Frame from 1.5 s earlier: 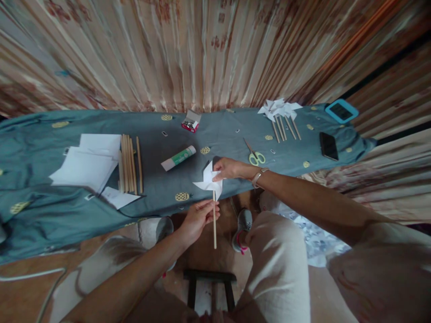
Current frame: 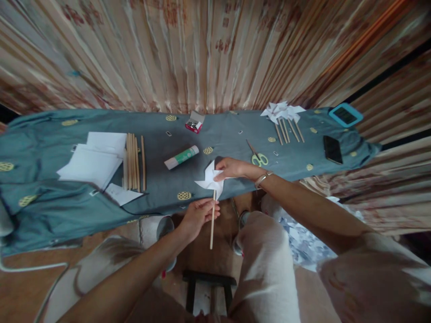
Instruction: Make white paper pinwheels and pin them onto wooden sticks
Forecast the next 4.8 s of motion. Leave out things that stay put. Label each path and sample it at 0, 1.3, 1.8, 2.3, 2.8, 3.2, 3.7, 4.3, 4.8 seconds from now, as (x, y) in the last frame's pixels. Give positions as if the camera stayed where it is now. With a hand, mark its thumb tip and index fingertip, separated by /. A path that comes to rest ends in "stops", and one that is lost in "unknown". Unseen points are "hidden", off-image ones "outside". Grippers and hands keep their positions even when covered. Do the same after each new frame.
white paper pinwheel on a wooden stick: (213, 184) (234, 149) (237, 144) (234, 144) (233, 143) (230, 141) (231, 142) (224, 138) (226, 137)
left hand: (220, 201)/(218, 204) (240, 165)/(235, 170) (237, 168)/(232, 172) (234, 168)/(229, 172) (235, 167)/(229, 171) (230, 165)/(225, 168) (231, 166)/(225, 169) (225, 163)/(220, 165) (226, 163)/(221, 165)
right hand: (214, 183)/(220, 180) (230, 162)/(228, 162) (239, 154)/(235, 154) (244, 148)/(242, 149) (240, 149)/(238, 150) (254, 144)/(252, 153) (246, 144)/(246, 147) (233, 148)/(235, 152) (228, 151)/(229, 157)

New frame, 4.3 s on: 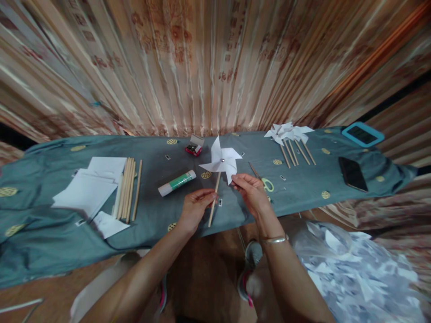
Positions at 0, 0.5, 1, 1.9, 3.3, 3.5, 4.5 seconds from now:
white paper pinwheel on a wooden stick: (222, 165) (223, 165) (227, 168) (224, 163) (234, 170) (233, 169) (226, 164)
left hand: (221, 193)/(217, 193) (222, 194)/(218, 193) (224, 197)/(220, 196) (222, 192)/(217, 191) (229, 199)/(225, 200) (228, 199)/(224, 199) (224, 193)/(220, 192)
right hand: (231, 177)/(233, 180) (224, 181)/(227, 185) (252, 168)/(251, 173) (233, 179)/(234, 180) (255, 168)/(256, 170) (253, 169)/(254, 171) (231, 178)/(235, 185)

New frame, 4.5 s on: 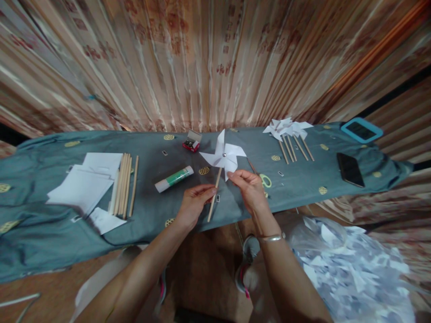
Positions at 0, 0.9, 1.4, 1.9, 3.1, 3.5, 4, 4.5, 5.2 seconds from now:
right hand: (228, 174)/(232, 181) (246, 165)/(246, 166) (242, 168)/(243, 170) (233, 174)/(235, 177) (221, 176)/(224, 185) (247, 165)/(247, 165) (241, 168)/(243, 170) (233, 173)/(234, 175) (224, 179)/(227, 185)

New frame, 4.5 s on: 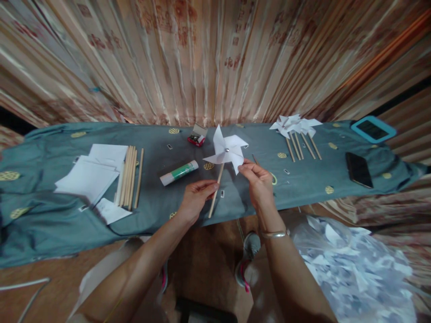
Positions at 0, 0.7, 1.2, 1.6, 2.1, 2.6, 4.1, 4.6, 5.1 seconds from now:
white paper pinwheel on a wooden stick: (226, 154) (229, 156) (230, 154) (232, 157) (266, 136) (285, 128) (279, 131) stops
left hand: (223, 185)/(219, 185) (225, 187)/(221, 186) (227, 185)/(223, 184) (228, 187)/(226, 187) (233, 200)/(231, 202) (230, 206)/(233, 213) unknown
right hand: (239, 168)/(240, 170) (230, 174)/(232, 180) (226, 175)/(228, 179) (225, 183)/(225, 185) (259, 159)/(260, 165) (283, 139)/(286, 142) (218, 167)/(222, 158) stops

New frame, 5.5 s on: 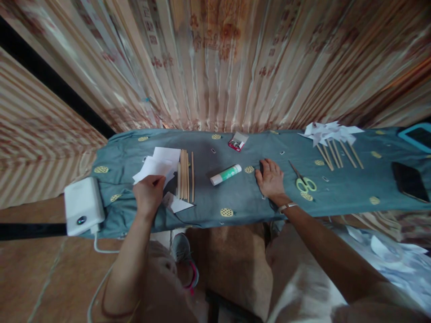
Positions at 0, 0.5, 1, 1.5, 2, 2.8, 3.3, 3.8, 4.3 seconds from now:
white paper square: (154, 171) (161, 173) (259, 192) (259, 193) (259, 197) (253, 195) (251, 194) (251, 192) (248, 192)
left hand: (162, 178)/(164, 179) (167, 179)/(166, 176) (255, 205)/(259, 206) (250, 191)/(246, 189) (251, 192)/(248, 181) (248, 205)/(248, 199) (240, 198)/(241, 194) (245, 205)/(251, 196) (250, 215)/(254, 202)
right hand: (257, 171)/(261, 162) (257, 171)/(260, 162) (279, 198)/(270, 185) (281, 192)/(279, 177) (273, 207)/(265, 201) (263, 207)/(256, 206) (259, 194)/(257, 195) (256, 190)/(254, 192) (256, 190)/(255, 192)

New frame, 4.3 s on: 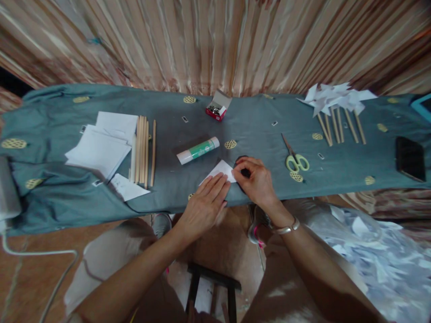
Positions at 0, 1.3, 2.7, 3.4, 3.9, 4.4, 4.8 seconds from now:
white paper square: (222, 173) (223, 175) (229, 176) (228, 181) (226, 184) (226, 181) (225, 181)
left hand: (225, 201)/(231, 185) (202, 201)/(205, 190) (223, 188)/(231, 185) (221, 198)/(222, 194) (215, 192)/(216, 188) (225, 203)/(235, 193) (225, 208)/(235, 193)
right hand: (235, 170)/(233, 173) (252, 178)/(247, 169) (250, 192)/(234, 183) (244, 191)/(240, 192) (240, 188)/(239, 190) (240, 184)/(240, 187) (239, 182)/(240, 186)

